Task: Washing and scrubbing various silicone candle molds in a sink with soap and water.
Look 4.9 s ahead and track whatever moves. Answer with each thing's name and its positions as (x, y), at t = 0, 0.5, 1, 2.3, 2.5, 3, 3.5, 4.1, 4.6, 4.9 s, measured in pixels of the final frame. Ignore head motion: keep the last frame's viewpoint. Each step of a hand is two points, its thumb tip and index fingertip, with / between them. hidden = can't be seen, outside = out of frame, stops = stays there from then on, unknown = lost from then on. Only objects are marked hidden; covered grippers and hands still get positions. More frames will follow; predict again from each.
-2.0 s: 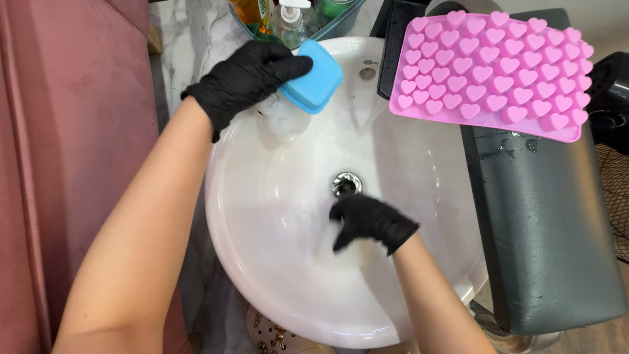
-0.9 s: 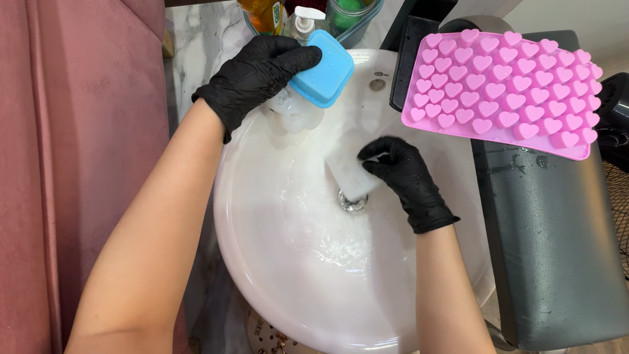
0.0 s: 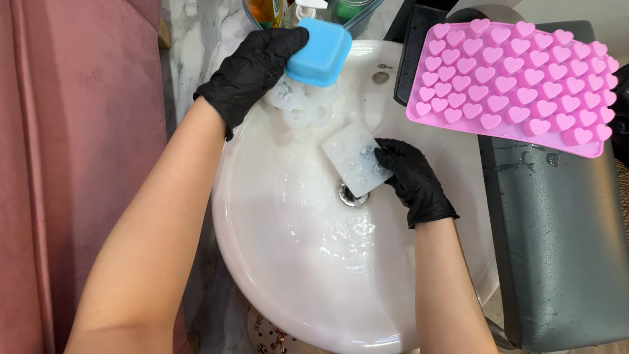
pink heart-pattern silicone mold: (512, 87) (512, 87) (512, 87) (512, 87) (545, 47) (466, 120) (454, 127) (423, 246) (415, 246) (425, 194)
small blue square silicone mold: (319, 53) (330, 79) (324, 126) (325, 126) (325, 124) (313, 126) (311, 118) (313, 117) (342, 148) (342, 144)
white flower-shaped silicone mold: (304, 101) (302, 114) (305, 153) (315, 137) (317, 141) (309, 152) (308, 155) (313, 155) (347, 169) (344, 171)
translucent rectangular silicone mold: (357, 159) (362, 170) (366, 107) (357, 120) (358, 125) (340, 133) (341, 122) (344, 119) (338, 116) (330, 116)
left hand: (302, 40)/(307, 50) (321, 57)/(321, 64) (333, 109)/(325, 113) (359, 98)/(353, 108) (360, 103)/(355, 112) (351, 108)/(345, 121) (346, 98)/(349, 108) (349, 96)/(348, 106) (334, 96)/(341, 101) (324, 102)/(337, 106)
right hand: (380, 153)/(375, 143) (372, 172)/(370, 153) (364, 129)/(374, 102) (464, 80)/(481, 65) (478, 92)/(497, 29) (485, 116)/(472, 90) (488, 114)/(462, 107) (431, 224)/(413, 209) (423, 221)/(417, 212) (421, 180)/(422, 173)

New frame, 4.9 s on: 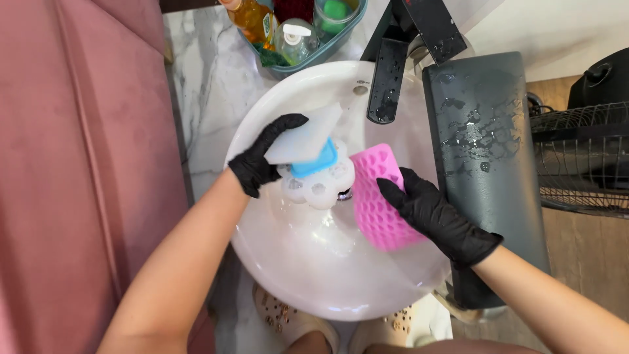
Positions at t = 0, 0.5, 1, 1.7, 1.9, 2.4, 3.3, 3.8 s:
pink heart-pattern silicone mold: (381, 200) (440, 233) hidden hidden hidden hidden hidden hidden
small blue square silicone mold: (316, 159) (326, 173) (352, 248) (340, 231) (338, 246) (331, 281) hidden (295, 306)
white flower-shaped silicone mold: (318, 182) (338, 195) (440, 349) (582, 121) (570, 119) (625, 134) outside (370, 82)
translucent rectangular silicone mold: (305, 136) (311, 162) (364, 191) (378, 130) (382, 149) (329, 165) (416, 83) (283, 145)
left hand: (298, 127)/(310, 124) (313, 157)/(352, 174) (318, 195)/(335, 180) (369, 115)/(346, 113) (394, 124)/(347, 124) (298, 136)/(308, 138) unknown
right hand: (379, 190)/(382, 178) (386, 218)/(390, 139) outside/(536, 299) (561, 207)/(583, 150) (587, 210)/(607, 133) outside outside (535, 64)/(525, 41)

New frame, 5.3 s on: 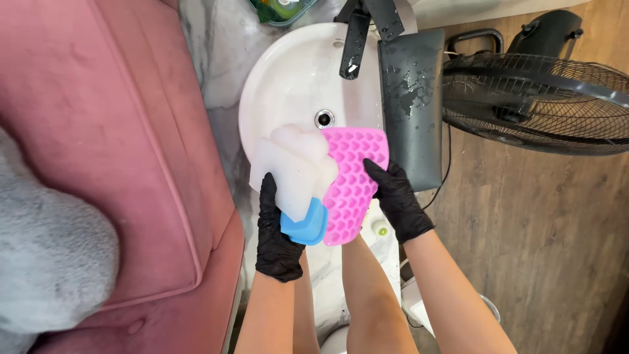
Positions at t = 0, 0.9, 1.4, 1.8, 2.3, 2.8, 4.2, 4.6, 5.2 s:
pink heart-pattern silicone mold: (352, 180) (410, 202) (357, 207) (359, 177) (351, 166) (387, 167) (429, 172) stops
small blue square silicone mold: (306, 224) (310, 241) (349, 271) (291, 221) (302, 235) (328, 228) (333, 237) (338, 229) (368, 206)
white flower-shaped silicone mold: (308, 151) (323, 157) (320, 160) (316, 163) (312, 166) (346, 164) (371, 164) (435, 125) (445, 115)
translucent rectangular silicone mold: (286, 178) (295, 182) (316, 141) (269, 170) (289, 181) (329, 176) (341, 183) (349, 173) (395, 140)
left hand: (263, 192)/(275, 184) (254, 183)/(273, 176) (270, 176)/(294, 169) (268, 173)/(278, 176) (283, 181)/(279, 169) (319, 174)/(316, 164) (331, 178)/(329, 171) (335, 168)/(331, 164) (377, 152)/(374, 150)
right hand: (367, 164)/(361, 157) (421, 197)/(423, 162) (461, 217)/(505, 150) (395, 186)/(406, 169) (352, 181)/(366, 157) (399, 186)/(406, 168) (385, 166)/(388, 153) (448, 127)/(453, 115) (462, 111)/(469, 97)

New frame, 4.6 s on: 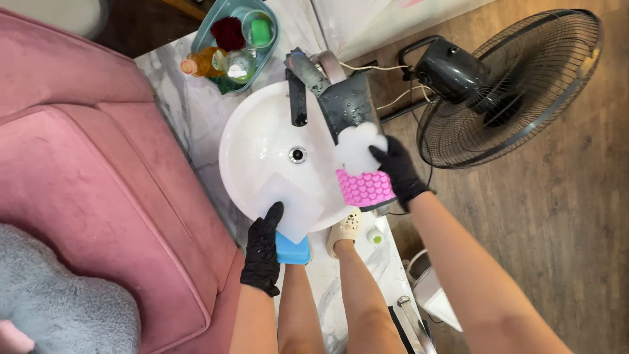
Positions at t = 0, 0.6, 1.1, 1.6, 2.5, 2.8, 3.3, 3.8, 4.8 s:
small blue square silicone mold: (292, 249) (302, 230) (276, 234) (268, 236) (291, 225) (300, 208) (329, 191) (336, 206) (374, 198)
translucent rectangular silicone mold: (288, 207) (293, 180) (275, 170) (298, 165) (330, 112) (335, 109) (351, 100) stops
left hand: (278, 206)/(281, 200) (297, 191)/(302, 187) (271, 205)/(273, 201) (257, 210)/(259, 204) (282, 210)/(279, 196) (289, 197)/(286, 180) (327, 189)/(311, 166) (308, 196)/(298, 187) (262, 186)/(277, 173)
right hand: (367, 149)/(371, 138) (367, 139)/(373, 126) (334, 190)/(330, 172) (332, 174)/(335, 164) (350, 98)/(346, 89) (353, 99)/(356, 78) (374, 154)/(369, 146) (345, 208)/(347, 196) (372, 182)/(346, 177)

